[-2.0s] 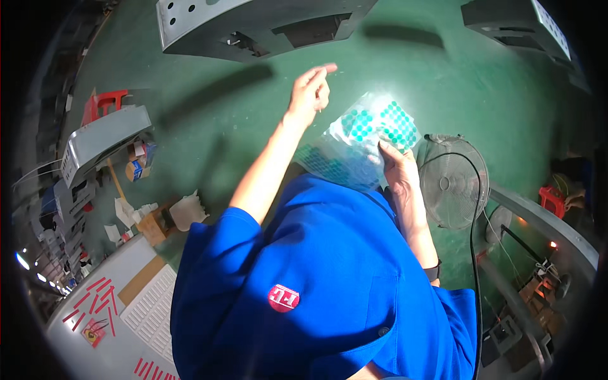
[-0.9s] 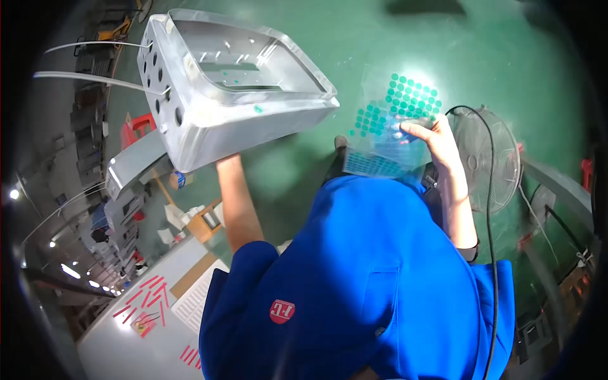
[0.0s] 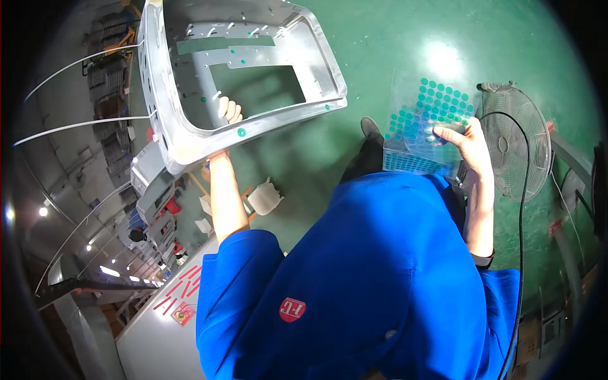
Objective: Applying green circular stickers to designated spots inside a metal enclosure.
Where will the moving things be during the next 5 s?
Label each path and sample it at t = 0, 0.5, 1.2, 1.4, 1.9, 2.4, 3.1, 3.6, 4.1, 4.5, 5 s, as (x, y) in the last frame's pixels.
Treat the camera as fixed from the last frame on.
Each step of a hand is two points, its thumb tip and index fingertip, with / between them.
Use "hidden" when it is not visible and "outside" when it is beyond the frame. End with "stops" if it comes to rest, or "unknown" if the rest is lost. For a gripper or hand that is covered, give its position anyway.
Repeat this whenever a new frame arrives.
clear sheets of green dot stickers: (427, 125) (434, 113) (455, 98) (441, 111) (438, 155) (413, 178) (394, 169) (397, 172) (382, 171) (315, 192) (270, 199)
gray metal enclosure: (242, 76) (234, 66) outside outside stops
left hand: (209, 103)/(218, 115) (225, 85)/(236, 77) outside (381, 12)/(395, 24) (411, 156)/(401, 165) (389, 172)/(387, 180) (370, 174)/(355, 189) (377, 175)/(369, 190) (346, 170)/(356, 169) (278, 172)/(288, 170) (254, 177)/(263, 175)
right hand: (436, 131)/(432, 123) (448, 114)/(444, 109) (457, 111)/(454, 104) (446, 126)/(444, 116) (444, 169)/(446, 151) (423, 198)/(419, 184) (402, 193)/(398, 184) (405, 190)/(403, 179) (395, 175)/(392, 164) (321, 201)/(322, 191) (280, 210)/(280, 205)

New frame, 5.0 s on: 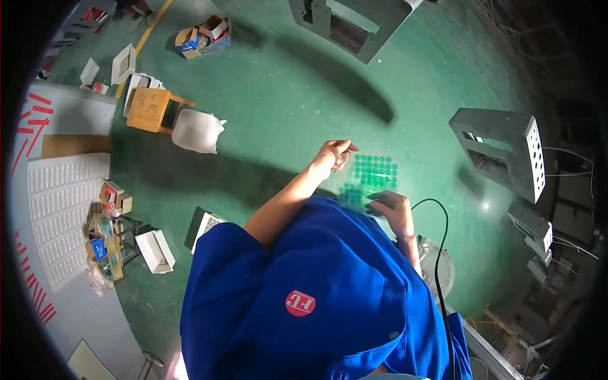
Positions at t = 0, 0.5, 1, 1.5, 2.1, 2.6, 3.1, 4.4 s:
clear sheets of green dot stickers: (369, 183) (380, 155) (391, 121) (367, 114) (353, 108) (354, 105) (332, 84) (342, 99)
gray metal enclosure: (351, 27) (351, 27) outside outside (275, 6) outside outside outside
left hand: (349, 140)/(355, 151) (337, 42)/(348, 47) (302, 5)/(312, 10) outside/(257, 2) outside/(232, 9) outside/(236, 9) (278, 8)/(280, 16) (279, 59)/(288, 68)
right hand: (373, 204)/(370, 197) (384, 177)/(381, 172) (400, 136)/(396, 132) (373, 130)/(375, 127) (361, 125)/(364, 125) (362, 126)/(363, 123) (345, 103)/(346, 101) (352, 121)/(347, 108)

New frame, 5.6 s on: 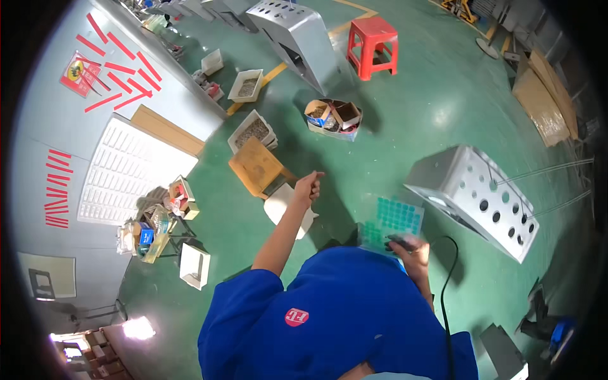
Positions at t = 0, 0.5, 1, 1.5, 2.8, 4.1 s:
clear sheets of green dot stickers: (389, 225) (390, 190) (343, 128) (351, 103) (309, 91) (276, 101)
gray metal enclosure: (295, 43) (295, 43) (295, 43) (304, 18) (278, 43) (293, 30)
left hand: (313, 173)/(321, 176) (314, 94)/(320, 95) (314, 53)/(334, 59) (317, 51)/(329, 59) (251, 38)/(255, 42) (270, 33)/(276, 35)
right hand: (391, 247)/(390, 241) (390, 213)/(390, 205) (350, 124)/(354, 125) (366, 98)/(367, 100) (309, 100)/(312, 99) (292, 109)/(291, 108)

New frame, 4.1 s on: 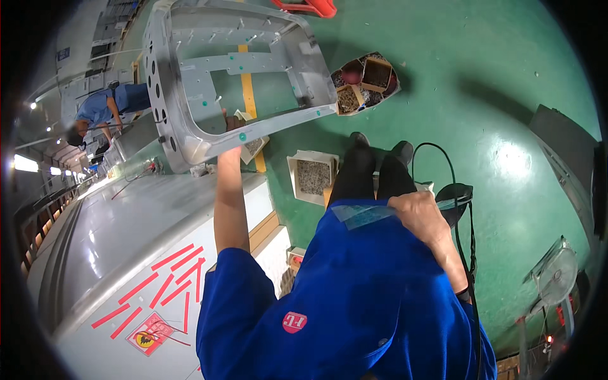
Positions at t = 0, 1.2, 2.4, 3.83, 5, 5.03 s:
clear sheets of green dot stickers: (371, 214) (333, 165) (463, 250) (389, 225) (360, 180) (361, 180)
gray metal enclosure: (237, 81) (286, 67) (311, 104) stops
left hand: (217, 117)/(226, 110) (234, 103)/(248, 92) (369, 335)/(382, 328) (329, 329)/(343, 328) (356, 120)/(360, 120) (358, 118)/(362, 117)
right hand: (401, 208)/(399, 208) (349, 161)/(350, 158) (466, 280)/(479, 272) (368, 216)/(370, 212) (363, 189)/(365, 188) (364, 189)/(366, 188)

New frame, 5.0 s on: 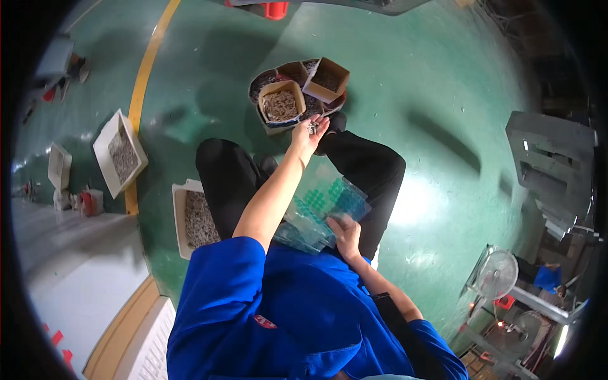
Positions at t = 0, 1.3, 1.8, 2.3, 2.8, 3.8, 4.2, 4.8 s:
clear sheets of green dot stickers: (320, 205) (286, 204) (317, 201) (305, 214) (287, 219) (186, 264) (190, 275) (224, 255)
left hand: (310, 117)/(316, 117) (247, 122)/(247, 119) (232, 120)/(222, 117) (254, 133)/(244, 120) (240, 181)/(210, 158) (240, 172)/(209, 153) (226, 194)/(226, 186) (129, 143)/(125, 130)
right hand: (328, 219)/(329, 218) (299, 204)/(301, 199) (334, 203)/(337, 197) (324, 211)/(326, 203) (302, 208)/(305, 205) (188, 264)/(179, 244) (189, 249)/(167, 247) (224, 223)/(220, 222)

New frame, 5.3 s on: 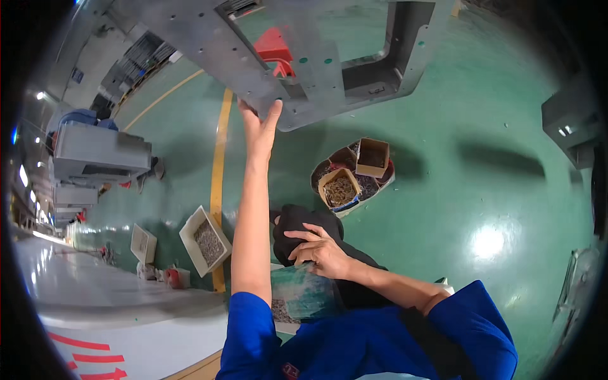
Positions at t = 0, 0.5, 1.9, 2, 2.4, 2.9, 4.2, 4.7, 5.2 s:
clear sheets of green dot stickers: (302, 293) (308, 283) (264, 280) stops
gray metal enclosure: (304, 57) (326, 69) (255, 63) stops
left hand: (277, 101)/(245, 89) (288, 112)/(280, 110) (347, 189)/(339, 182) (345, 185)/(337, 178) stops
right hand: (311, 267)/(303, 266) (309, 261)/(306, 256) (279, 257)/(275, 247) (281, 255)/(278, 246) (285, 252)/(281, 236) (283, 255)/(279, 240) (287, 254)/(279, 238) (284, 255)/(278, 241) (283, 256)/(277, 243)

